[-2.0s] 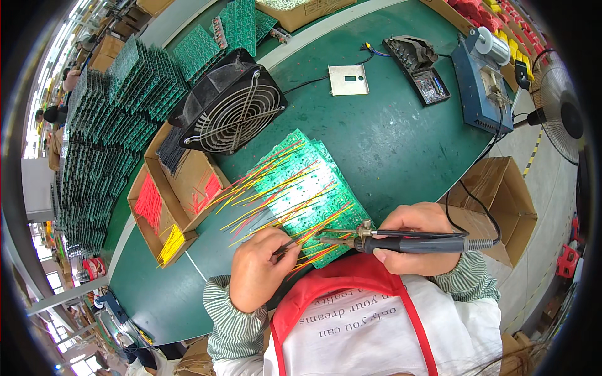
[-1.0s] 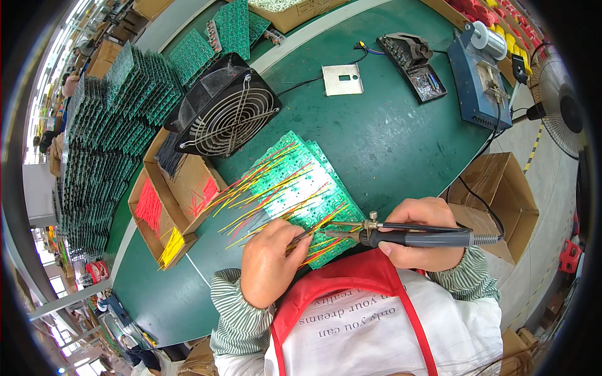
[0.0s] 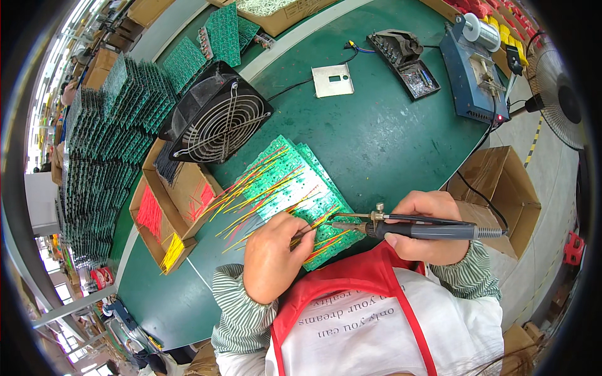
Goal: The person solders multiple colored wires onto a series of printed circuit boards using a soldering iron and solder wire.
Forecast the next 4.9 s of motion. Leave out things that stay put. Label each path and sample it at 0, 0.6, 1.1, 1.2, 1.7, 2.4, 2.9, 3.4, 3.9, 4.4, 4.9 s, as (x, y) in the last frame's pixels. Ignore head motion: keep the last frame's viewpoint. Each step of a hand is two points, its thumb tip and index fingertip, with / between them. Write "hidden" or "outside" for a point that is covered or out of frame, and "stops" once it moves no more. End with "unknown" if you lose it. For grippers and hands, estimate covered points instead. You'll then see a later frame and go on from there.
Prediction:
soldering iron with solder feeder: (414, 230) (426, 229) (432, 222) (430, 221) (437, 223) (402, 267) (393, 266) (404, 264) (415, 259) (410, 258) (427, 251)
bunch of black wires: (299, 235) (266, 235) (315, 222) (315, 221) (315, 224) (289, 272) (291, 270) (286, 271) (303, 263) (304, 263) (315, 255)
left hand: (311, 234)/(303, 231) (275, 225)/(271, 223) (325, 221)/(318, 217) (326, 221)/(318, 219) (324, 225)/(317, 220) (302, 271)/(297, 268) (303, 269)/(298, 266) (299, 270)/(294, 266) (313, 260)/(308, 258) (314, 260)/(310, 259) (323, 253)/(318, 251)
right hand: (392, 239)/(398, 224) (401, 236)/(410, 220) (409, 228)/(417, 213) (409, 228)/(415, 213) (415, 230)/(422, 215) (380, 278)/(386, 263) (372, 277)/(376, 263) (384, 276)/(389, 262) (394, 269)/(400, 256) (389, 269)/(395, 255) (406, 258)/(413, 246)

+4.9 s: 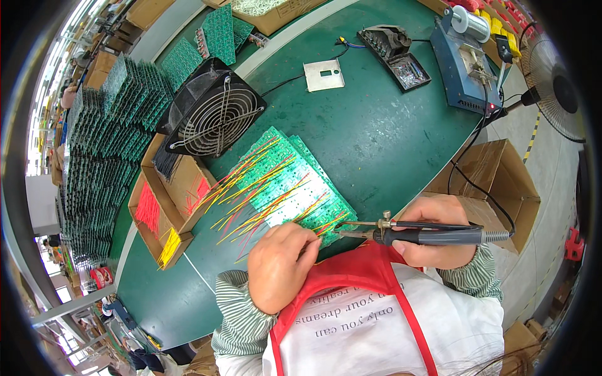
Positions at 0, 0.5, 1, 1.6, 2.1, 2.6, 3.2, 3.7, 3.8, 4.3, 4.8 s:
soldering iron with solder feeder: (420, 237) (417, 234) (430, 223) (422, 195) (426, 199) (430, 203) (439, 222) (432, 220) (432, 220) (440, 210) (417, 182)
single black wire: hidden hidden hidden (177, 163) (175, 153) (152, 162) (332, 225) (328, 226) (328, 226) hidden hidden
left hand: (316, 242)/(310, 240) (320, 240)/(314, 238) (304, 248)/(300, 244) (180, 166)/(176, 165) (176, 154)/(172, 153) (149, 163)/(147, 162) (335, 228)/(331, 225) (332, 229)/(328, 225) (332, 229)/(328, 226) (330, 233)/(328, 228) (206, 237)/(204, 233)
right hand: (398, 244)/(405, 232) (396, 243)/(402, 230) (407, 230)/(415, 215) (403, 205)/(413, 189) unknown

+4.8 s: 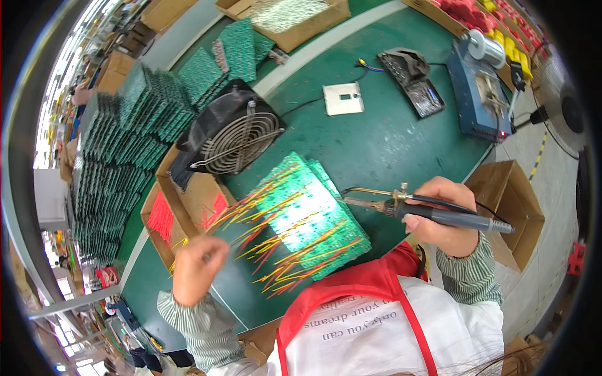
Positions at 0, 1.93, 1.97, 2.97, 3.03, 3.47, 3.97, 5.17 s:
soldering iron with solder feeder: (429, 214) (411, 195) (411, 195) (339, 223) (336, 223) (354, 199) (340, 197) (355, 190)
bunch of red wires: (214, 209) (207, 183) (207, 183) (231, 199) (233, 200) (249, 211) (255, 211) (253, 206)
left hand: (224, 251)/(223, 247) (212, 182)/(214, 180) (212, 183)/(214, 180) (346, 258)/(349, 250) (342, 258)/(345, 251) (253, 214)/(251, 211) (261, 213)/(258, 210) (257, 208)/(253, 203)
right hand: (408, 220)/(413, 205) (391, 200)/(399, 189) (391, 200)/(399, 189) (317, 229)/(320, 207) (316, 230)/(319, 208) (330, 211)/(333, 191) (317, 208)/(322, 191) (330, 200)/(337, 188)

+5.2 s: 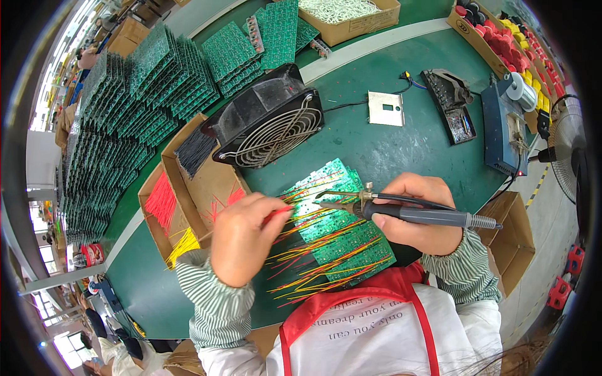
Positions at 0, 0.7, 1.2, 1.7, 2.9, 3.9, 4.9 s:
soldering iron with solder feeder: (403, 213) (397, 210) (418, 204) hidden hidden (423, 237) (399, 241)
bunch of red wires: (279, 211) (289, 208) (303, 200) (306, 197) (320, 186) (294, 229) (286, 238)
left hand: (284, 214)/(280, 208) (299, 208)/(294, 207) (307, 199)/(301, 198) (316, 197)/(309, 193) (329, 188)/(324, 185) (296, 230)/(295, 223) (295, 238)/(291, 234)
right hand: (377, 220)/(384, 208) (373, 216)/(381, 202) (395, 210)/(400, 198) unknown

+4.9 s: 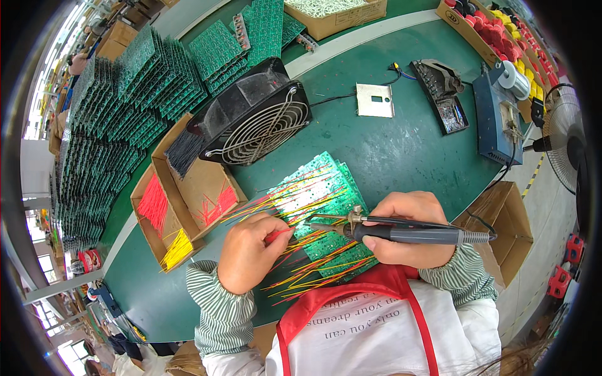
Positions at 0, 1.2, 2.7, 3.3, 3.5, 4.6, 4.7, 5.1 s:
soldering iron with solder feeder: (393, 233) (415, 226) (437, 212) (445, 217) (438, 236) (411, 254) (417, 253) (416, 250)
bunch of red wires: (278, 234) (290, 214) (333, 200) (330, 199) (306, 220) (290, 246) (303, 245) (316, 241)
left hand: (288, 234)/(284, 230) (294, 220)/(290, 218) (337, 205)/(330, 202) (327, 205)/(322, 201) (306, 228)/(303, 220) (295, 249)/(291, 245) (303, 249)/(299, 244) (319, 245)/(314, 241)
right hand: (370, 241)/(375, 226) (391, 232)/(398, 217) (415, 217)/(422, 204) (422, 223)/(430, 208) (416, 241)/(425, 224) (389, 262)/(395, 249) (394, 260)/(401, 246) (395, 256)/(401, 242)

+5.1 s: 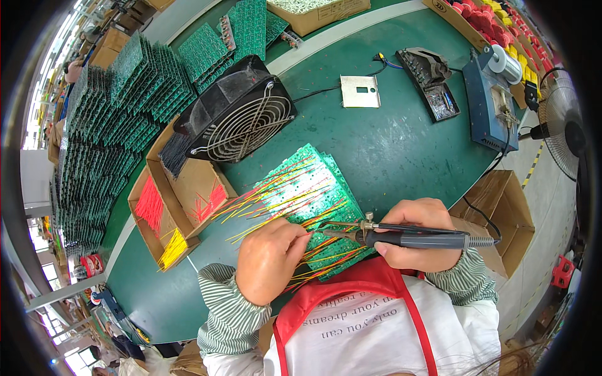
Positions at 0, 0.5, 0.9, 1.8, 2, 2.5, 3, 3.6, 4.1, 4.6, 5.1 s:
soldering iron with solder feeder: (404, 240) (414, 237) (422, 232) (440, 225) (439, 224) (444, 224) (432, 253) (400, 267) (404, 263) (435, 240) (431, 228)
bunch of red wires: (303, 235) (292, 230) (318, 224) (332, 217) (335, 214) (334, 215) (317, 262) (303, 263) (305, 261) hidden hidden
left hand: (306, 238)/(301, 235) (298, 236)/(294, 232) (319, 229)/(315, 226) (332, 222)/(328, 216) (336, 219)/(329, 216) (336, 220)/(328, 219) (313, 263)/(312, 257) (303, 266)/(302, 262) (305, 266)/(301, 263) (208, 219)/(206, 215) (221, 190)/(215, 188)
right hand: (382, 247)/(388, 232) (391, 243)/(398, 228) (399, 238)/(405, 223) (417, 230)/(427, 217) (417, 230)/(425, 217) (420, 230)/(429, 214) (410, 259)/(419, 244) (379, 276)/(384, 261) (381, 273)/(386, 259) (410, 247)/(419, 232) (405, 236)/(416, 219)

